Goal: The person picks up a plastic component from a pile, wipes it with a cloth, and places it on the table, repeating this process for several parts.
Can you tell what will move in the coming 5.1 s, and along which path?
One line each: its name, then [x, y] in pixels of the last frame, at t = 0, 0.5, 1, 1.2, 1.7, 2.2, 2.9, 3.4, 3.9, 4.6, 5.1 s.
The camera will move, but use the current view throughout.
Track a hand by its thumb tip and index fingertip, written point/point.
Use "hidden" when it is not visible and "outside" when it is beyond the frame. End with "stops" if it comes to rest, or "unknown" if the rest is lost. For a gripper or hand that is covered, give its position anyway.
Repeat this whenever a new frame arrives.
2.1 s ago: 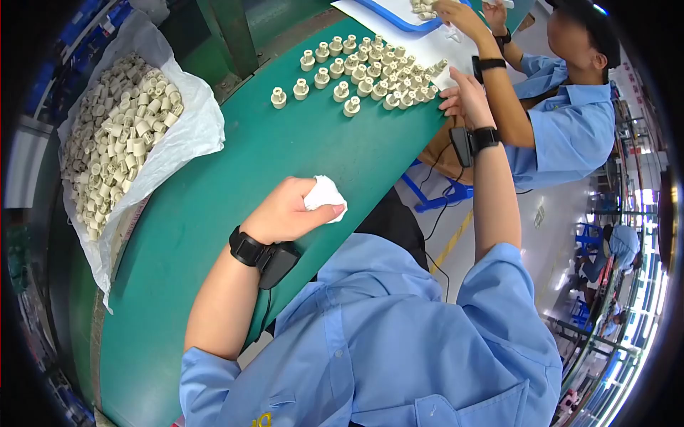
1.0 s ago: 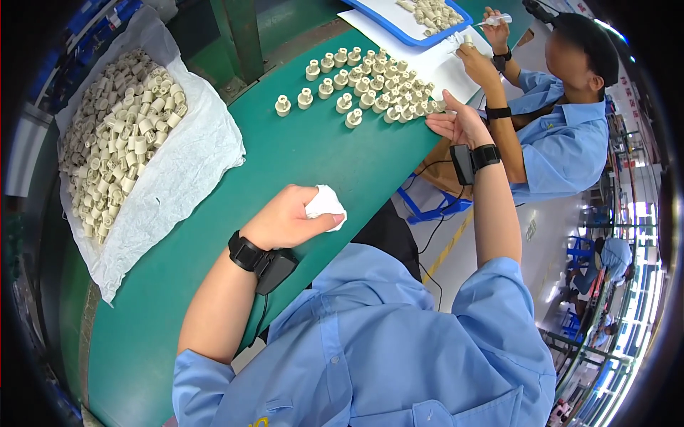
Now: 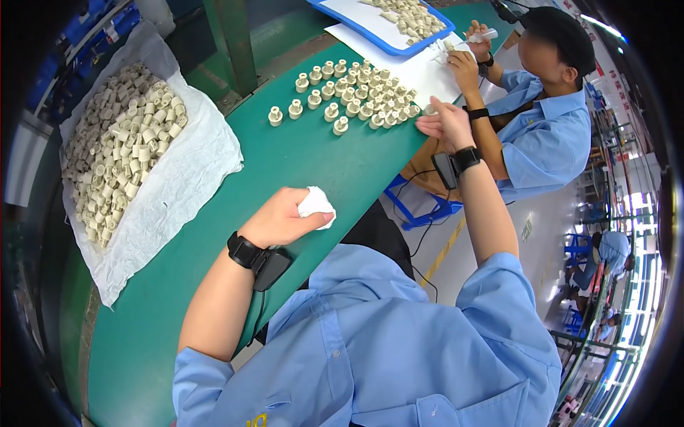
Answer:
cream plastic component: [430, 109] [347, 105] [314, 127] stops
right hand: [431, 97]/[427, 106] [348, 105]/[345, 101] [321, 131]/[312, 119] [311, 117]/[306, 107] [333, 131]/[343, 156] [331, 133]/[343, 156] [322, 145]/[341, 162] [320, 146]/[339, 163] unknown

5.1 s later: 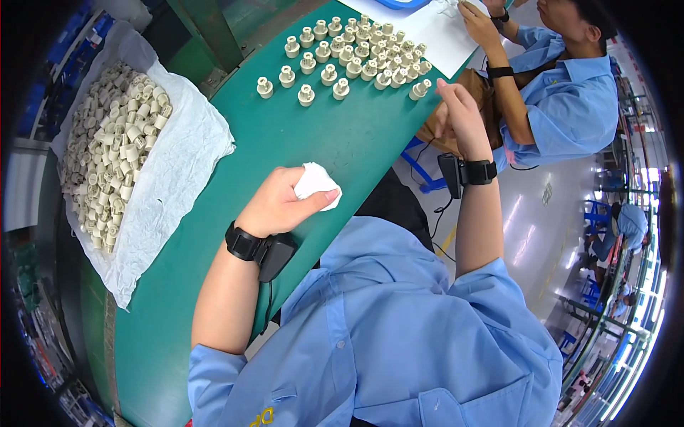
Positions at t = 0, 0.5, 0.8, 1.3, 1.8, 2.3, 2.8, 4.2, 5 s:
cream plastic component: [420, 90] [418, 89] [390, 100] [383, 102] [381, 103] [381, 105] [367, 97] [356, 90] [356, 90]
cream plastic component: hidden hidden hidden hidden [440, 80] [440, 80] [440, 80] [439, 79] [367, 109]
right hand: [443, 78]/[438, 91] [433, 70]/[411, 86] [400, 75]/[381, 98] [381, 80]/[374, 101] [378, 83]/[376, 101] [382, 84]/[380, 103] [367, 87]/[372, 95] [449, 66]/[444, 74] [372, 82]/[358, 103]

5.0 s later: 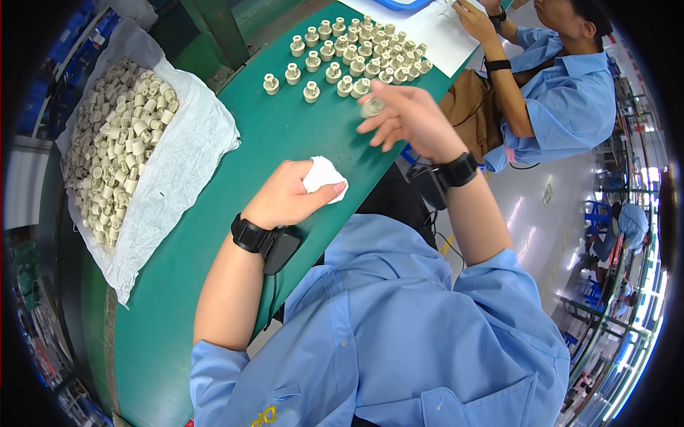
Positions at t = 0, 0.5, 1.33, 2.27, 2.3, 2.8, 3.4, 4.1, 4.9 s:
white wiping cloth: [325, 176] [328, 177] [325, 179] [336, 168] [337, 166] [291, 146] [304, 172] [317, 171] [316, 169]
cream plastic component: [372, 106] [349, 120] [346, 120] [337, 138] [337, 139] [332, 150] [334, 150] [338, 149] [330, 102]
left hand: [343, 189]/[334, 190] [343, 190]/[335, 193] [341, 192]/[336, 193] [334, 186]/[334, 183] [329, 183]/[329, 180] [285, 168]/[292, 165] [292, 178]/[306, 170] [318, 182]/[328, 168] [313, 183]/[324, 172]
right hand: [377, 78]/[363, 100] [342, 99]/[343, 119] [341, 102]/[336, 120] [330, 140]/[330, 151] [329, 140]/[329, 151] [324, 142]/[327, 153] [326, 142]/[327, 151] [332, 141]/[329, 151] [327, 96]/[326, 101]

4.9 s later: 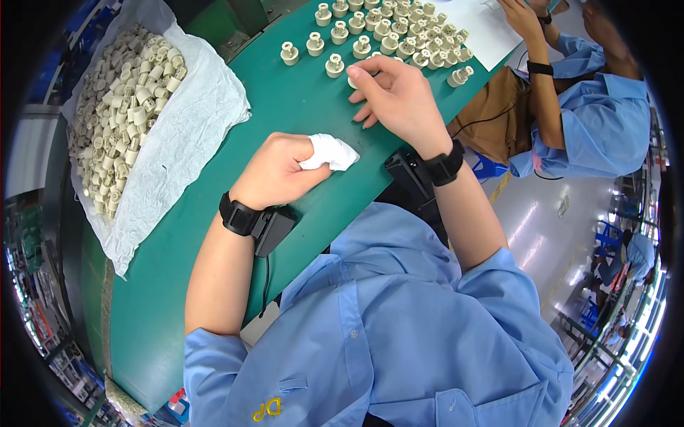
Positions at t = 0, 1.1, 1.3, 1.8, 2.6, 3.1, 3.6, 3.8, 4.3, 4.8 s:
cream plastic component: [460, 77] [459, 76] [457, 84] [418, 93] [416, 96] [411, 93] [307, 77] [308, 74] [302, 80] [302, 80]
left hand: [327, 168]/[340, 157] [322, 167]/[342, 158] [326, 164]/[344, 154] [330, 161]/[319, 161] [330, 162]/[340, 152] [330, 162]/[339, 153] [329, 163]/[344, 157] [328, 165]/[344, 158] [332, 166]/[335, 161] [328, 164]/[330, 162]
right hand: [351, 74]/[350, 79] [474, 63]/[457, 73] [470, 67]/[444, 77] [419, 68]/[412, 90] [415, 74]/[408, 91] [413, 69]/[398, 88] [308, 76]/[312, 71] [307, 73]/[309, 64] [337, 62]/[345, 54] [510, 63]/[513, 65]

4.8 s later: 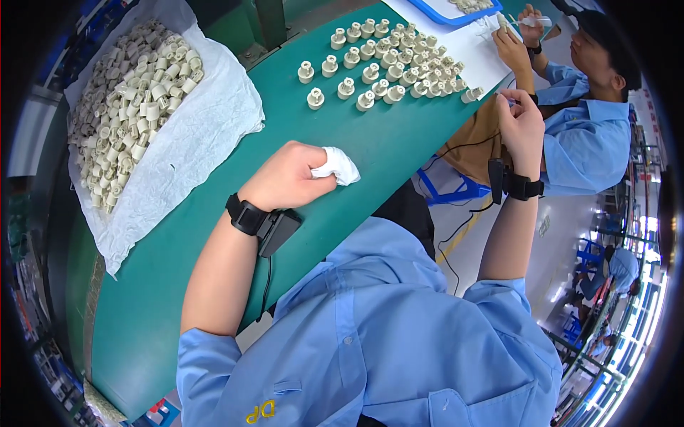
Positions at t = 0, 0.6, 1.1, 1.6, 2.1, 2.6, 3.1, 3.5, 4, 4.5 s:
cream plastic component: [471, 95] [478, 102] [405, 113] [399, 116] [396, 116] [398, 115] [348, 109] [340, 103] stops
left hand: [331, 177]/[333, 176] [330, 177]/[318, 176] [335, 176]/[321, 175] [336, 176]/[324, 174] [335, 178]/[326, 175] [332, 175]/[323, 173] [337, 175]/[329, 175] [338, 176]/[329, 175] [335, 176]/[329, 174] [330, 175]/[323, 172]
right hand: [498, 92]/[500, 93] [486, 89]/[467, 97] [409, 94]/[393, 110] [402, 97]/[390, 112] [398, 99]/[393, 112] [398, 102]/[394, 113] [351, 109]/[353, 100] [345, 102]/[346, 91] [473, 93]/[476, 92] [472, 90]/[453, 101]

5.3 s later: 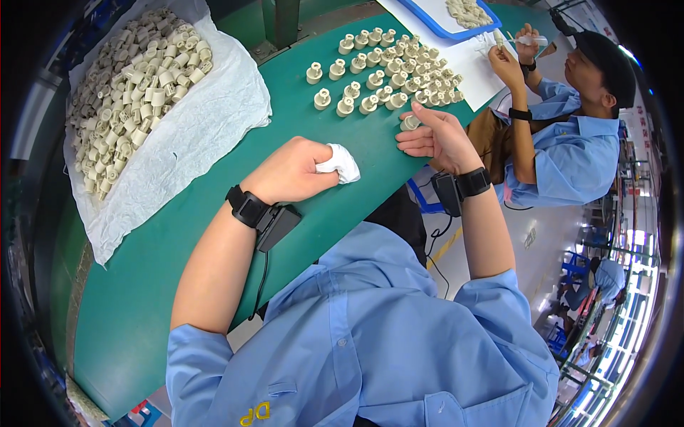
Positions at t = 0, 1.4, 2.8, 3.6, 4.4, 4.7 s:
cream plastic component: hidden [462, 112] [438, 119] [426, 119] stops
right hand: [415, 102]/[403, 119] [411, 106]/[407, 115] [450, 105]/[431, 116] [432, 103]/[419, 118] stops

